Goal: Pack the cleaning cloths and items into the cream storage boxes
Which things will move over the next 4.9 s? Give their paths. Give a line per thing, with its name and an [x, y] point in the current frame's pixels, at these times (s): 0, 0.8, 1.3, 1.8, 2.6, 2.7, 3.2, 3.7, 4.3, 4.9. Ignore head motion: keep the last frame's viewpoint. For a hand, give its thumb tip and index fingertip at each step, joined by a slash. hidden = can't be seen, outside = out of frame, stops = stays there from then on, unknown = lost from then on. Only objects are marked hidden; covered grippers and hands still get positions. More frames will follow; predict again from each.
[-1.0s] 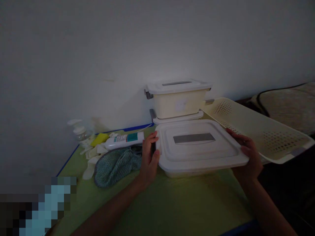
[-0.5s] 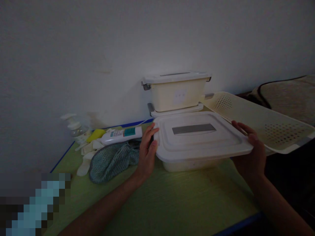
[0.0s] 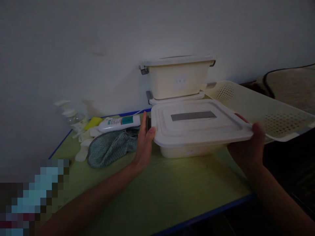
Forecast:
right hand: [255, 119]/[235, 115] [249, 119]/[234, 119] [249, 120]/[233, 118] [247, 120]/[236, 119] [247, 121]/[238, 120] [246, 121]/[237, 118] [245, 122]/[235, 111] [243, 121]/[234, 111] stops

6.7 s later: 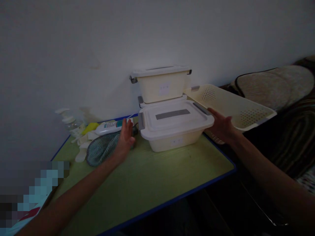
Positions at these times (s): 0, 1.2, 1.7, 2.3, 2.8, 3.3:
medium cream storage box with white lid: [175, 126] [175, 126] [175, 126] [175, 126] [175, 126] [177, 136]
large cream storage box with white lid: [162, 84] [163, 83] [171, 77] [180, 97] stops
left hand: [133, 135]/[125, 115] [153, 97]/[148, 86] [154, 99]/[147, 83] [159, 120]/[152, 105] [160, 125]/[152, 102] [156, 138]/[147, 113]
right hand: [227, 108]/[212, 106] [176, 89]/[176, 84] [187, 87]/[187, 78] [199, 109]/[198, 100] [200, 110]/[199, 102] unknown

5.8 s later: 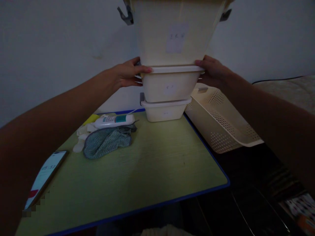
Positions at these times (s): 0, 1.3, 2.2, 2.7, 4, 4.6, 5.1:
large cream storage box with white lid: [176, 29] [172, 36] [172, 36] [176, 24] [215, 85] [173, 129] [172, 130]
left hand: [155, 72]/[152, 60] [148, 79]/[148, 71] [151, 74]/[153, 44] unknown
right hand: [191, 63]/[192, 59] [189, 64]/[191, 67] [191, 67]/[189, 50] [193, 61]/[194, 37] [229, 161]/[259, 117] [191, 160]/[202, 138] [189, 159]/[199, 138]

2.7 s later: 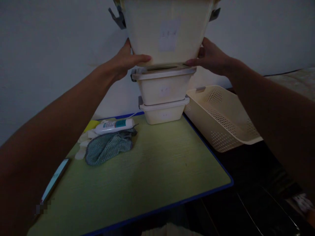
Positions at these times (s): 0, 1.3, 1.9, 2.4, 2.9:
large cream storage box with white lid: [167, 29] [204, 92] [172, 133] [171, 133] [172, 136]
right hand: [186, 64]/[186, 41] [226, 164]/[252, 119] [191, 163]/[201, 140] [189, 161]/[198, 140] [188, 162]/[197, 143]

